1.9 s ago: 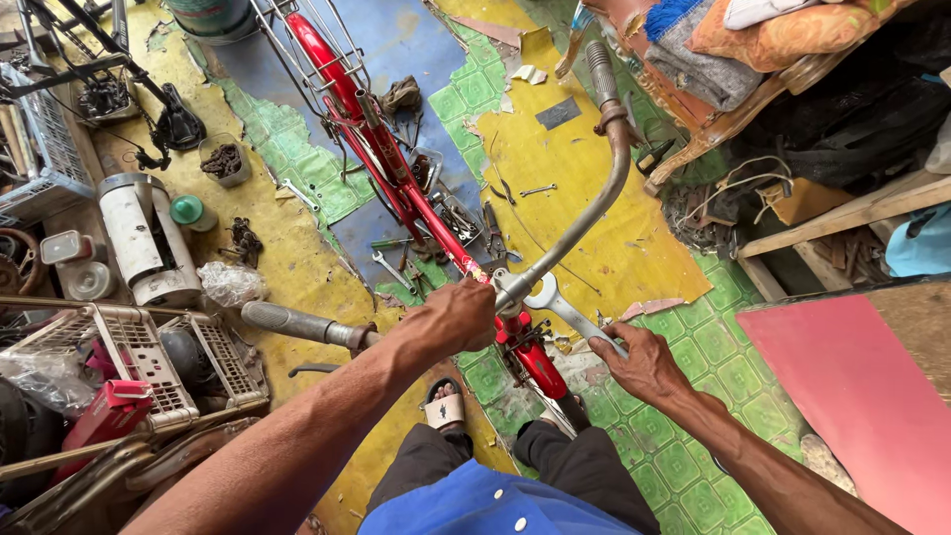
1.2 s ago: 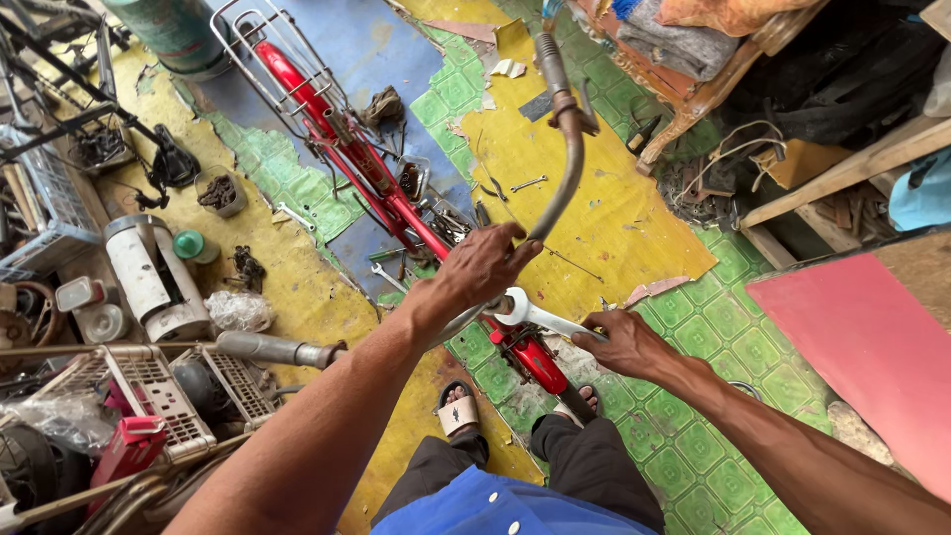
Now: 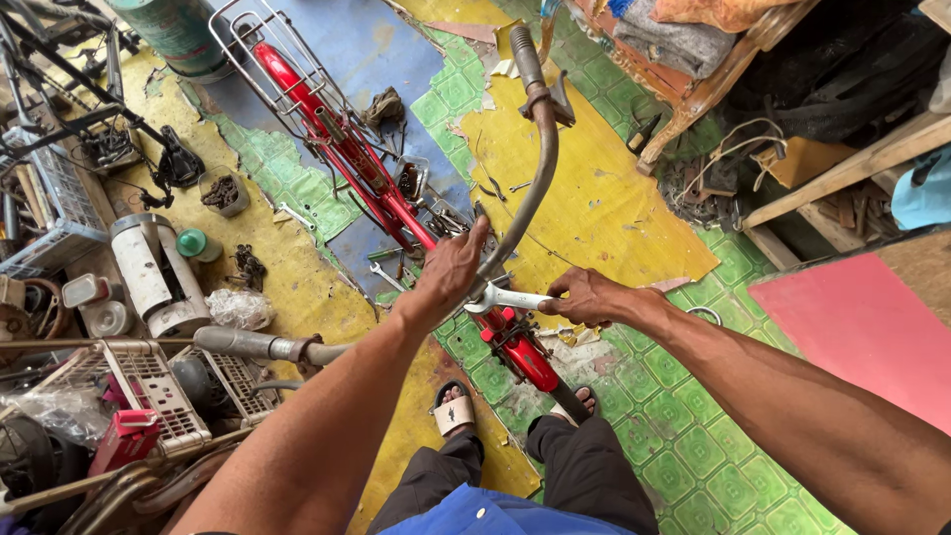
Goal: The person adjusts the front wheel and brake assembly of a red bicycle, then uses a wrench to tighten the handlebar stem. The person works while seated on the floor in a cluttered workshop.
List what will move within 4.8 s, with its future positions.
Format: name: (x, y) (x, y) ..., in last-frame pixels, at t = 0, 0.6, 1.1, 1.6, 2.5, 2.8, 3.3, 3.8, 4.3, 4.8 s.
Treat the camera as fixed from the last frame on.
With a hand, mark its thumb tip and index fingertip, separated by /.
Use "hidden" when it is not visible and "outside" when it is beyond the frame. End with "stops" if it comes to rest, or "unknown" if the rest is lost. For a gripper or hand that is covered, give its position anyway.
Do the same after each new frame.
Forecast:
large silver combination wrench: (542, 303) (542, 310) (530, 304) (527, 330) (542, 309) (534, 298) (541, 302) (540, 313) (536, 327) (517, 366)
left hand: (483, 225)/(482, 271) (466, 255)/(475, 274) (454, 248)/(452, 275) (457, 245)/(456, 276) (466, 255)/(469, 272) (469, 261)/(462, 284) (461, 276)/(459, 283) stops
right hand: (541, 307)/(550, 307) (543, 315)/(552, 316) (532, 309)/(542, 311) (531, 337)/(533, 331) (547, 317)/(554, 312) (540, 303)/(548, 310) (549, 306)/(550, 312) (539, 316)/(545, 320) (538, 334)/(540, 335) (513, 367)/(515, 374)

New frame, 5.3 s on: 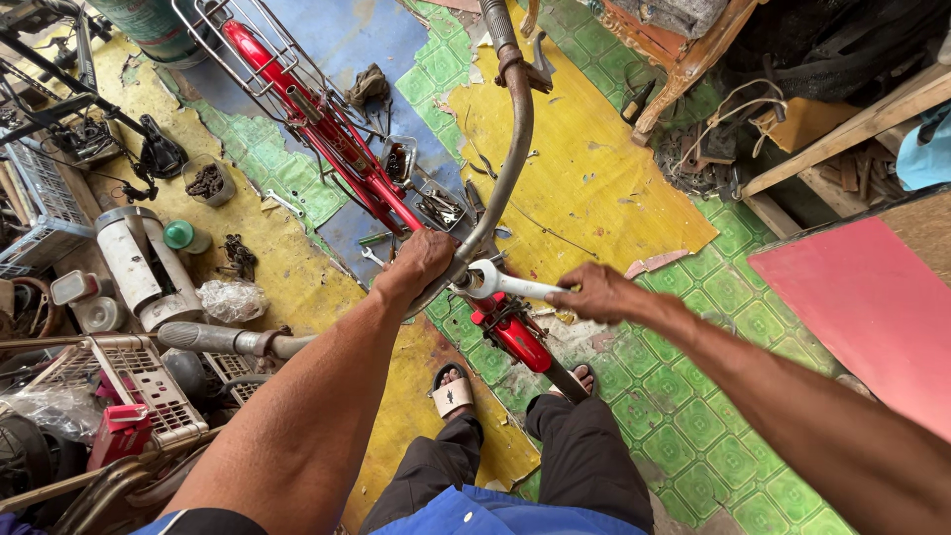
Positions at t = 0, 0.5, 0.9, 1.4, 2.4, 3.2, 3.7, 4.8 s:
large silver combination wrench: (547, 293) (532, 277) (534, 288) (532, 305) (513, 345) (545, 285) (536, 278) (523, 321)
right hand: (552, 299)/(560, 305) (539, 280)/(550, 293) (537, 292)/(549, 308) (533, 310)/(538, 320) (508, 345)/(515, 357) (549, 290)/(562, 306) (542, 283)/(554, 297) (518, 322)/(529, 332)

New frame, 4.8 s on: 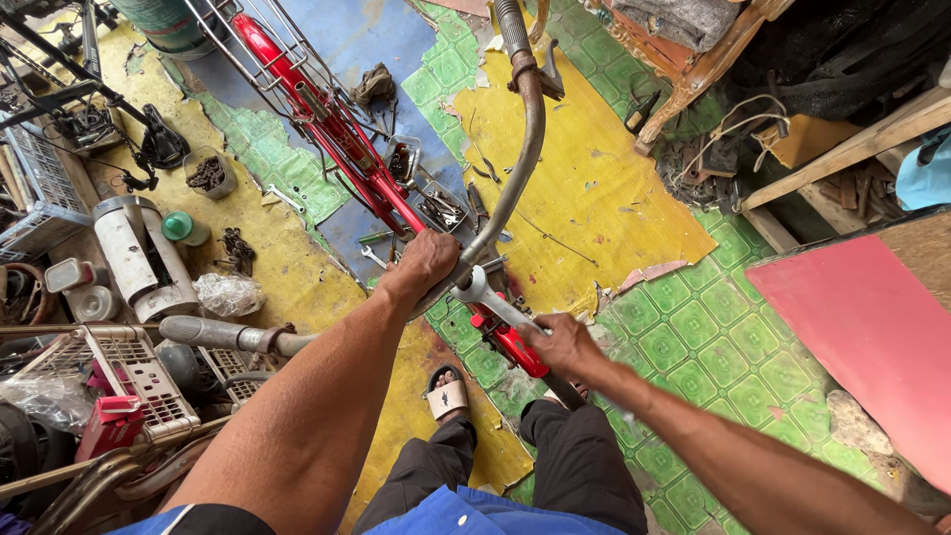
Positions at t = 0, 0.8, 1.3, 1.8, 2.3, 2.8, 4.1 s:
large silver combination wrench: (523, 325) (536, 325) (528, 346) (541, 334) (544, 288) (540, 283) (525, 351)
right hand: (518, 326)/(528, 336) (536, 328)/(540, 339) (519, 342)/(525, 347) (533, 335)/(540, 347) (547, 291)/(564, 308) (540, 290)/(557, 306) (514, 342)/(521, 363)

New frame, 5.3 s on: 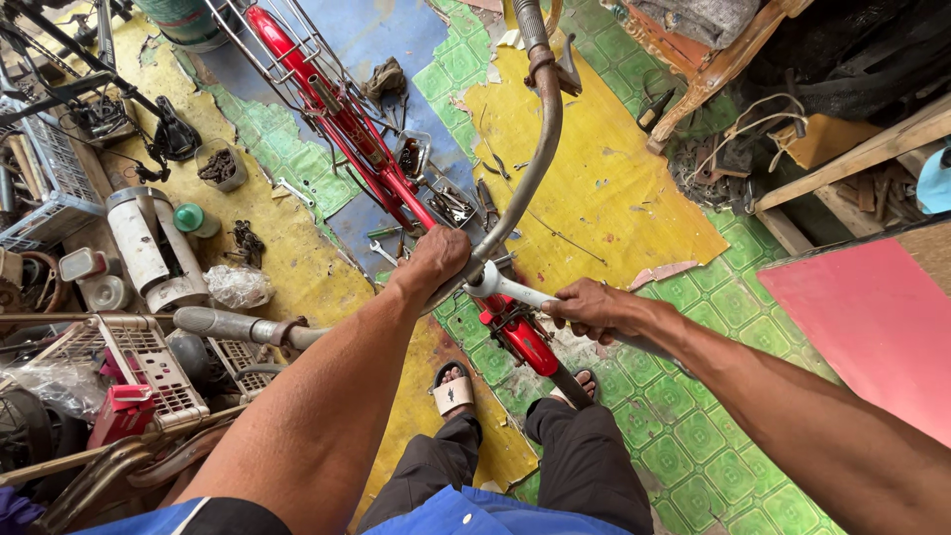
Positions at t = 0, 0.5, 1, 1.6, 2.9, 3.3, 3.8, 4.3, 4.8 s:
large silver combination wrench: (550, 305) (543, 312) (529, 343) (551, 303) (545, 320) (542, 319) (540, 332) (527, 346) (523, 354)
right hand: (546, 306)/(560, 327) (539, 313)/(556, 337) (517, 337)/(527, 358) (550, 306)/(567, 328) (539, 321)/(559, 344) (534, 318)/(554, 345) (529, 330)/(541, 351) (516, 339)/(525, 368) (512, 347)/(517, 373)

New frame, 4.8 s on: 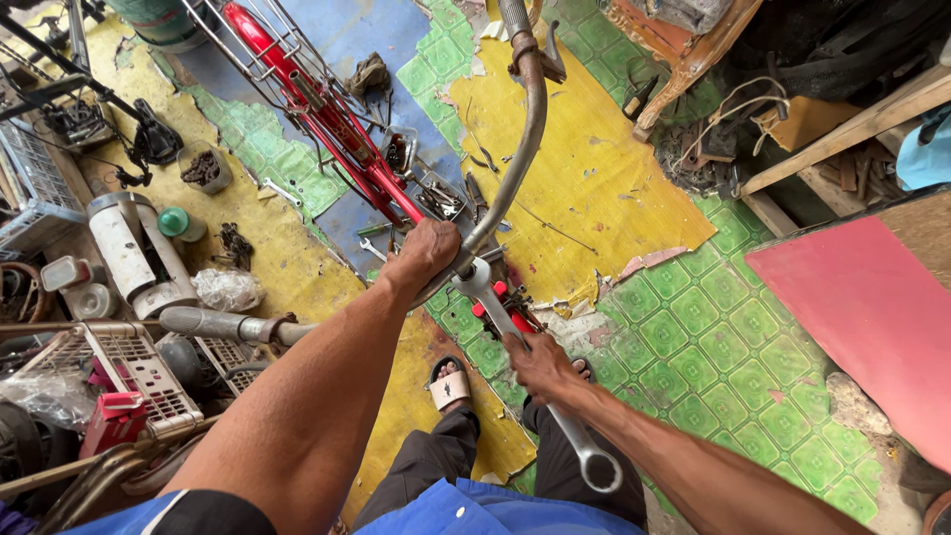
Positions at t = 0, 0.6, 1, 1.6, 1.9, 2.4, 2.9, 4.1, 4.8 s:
large silver combination wrench: (517, 343) (616, 382) (608, 404) (603, 406) (601, 408) (548, 333) (546, 289) (540, 283) (533, 274)
left hand: (453, 245)/(454, 252) (485, 277)/(476, 262) (470, 274)/(462, 272) (487, 259)/(473, 267) (486, 265)/(465, 277) (466, 210)/(462, 254) (461, 219)/(446, 264) stops
right hand: (506, 337)/(512, 363) (608, 380)/(615, 413) (600, 399)/(610, 433) (595, 404)/(605, 437) (593, 405)/(601, 436) (546, 334)/(565, 367) (549, 291)/(572, 316) (541, 281)/(581, 300) (535, 273)/(571, 286)

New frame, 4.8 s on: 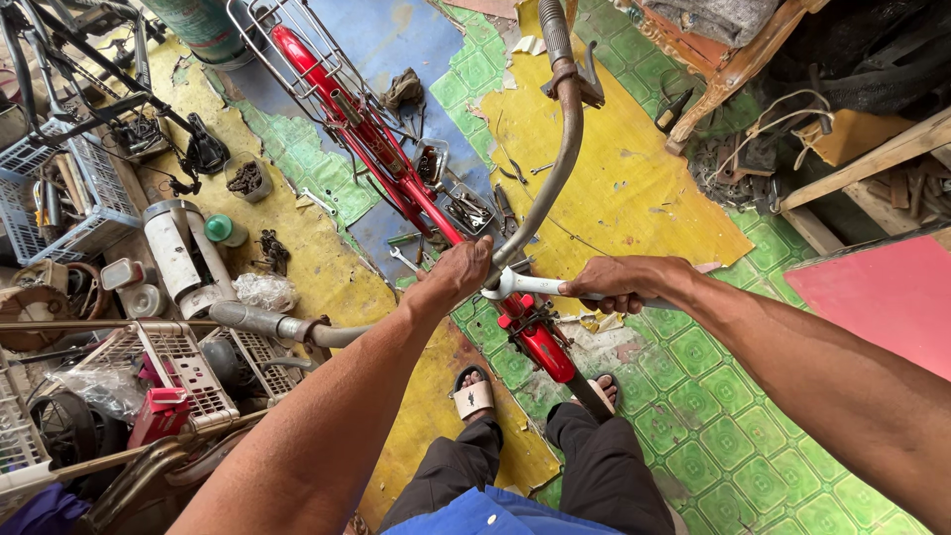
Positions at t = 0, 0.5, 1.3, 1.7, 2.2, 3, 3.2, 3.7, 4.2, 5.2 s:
large silver combination wrench: (560, 288) (560, 298) (558, 324) (587, 355) (571, 315) (556, 316) (559, 314) (560, 307) (557, 318) (549, 341)
right hand: (563, 288)/(599, 301) (560, 294)/(599, 317) (556, 322)/(574, 352) (583, 355)/(603, 387) (569, 314)/(597, 345) (554, 315)/(568, 343) (560, 314)/(563, 334) (558, 306)/(588, 331) (552, 314)/(576, 344) (538, 330)/(552, 362)

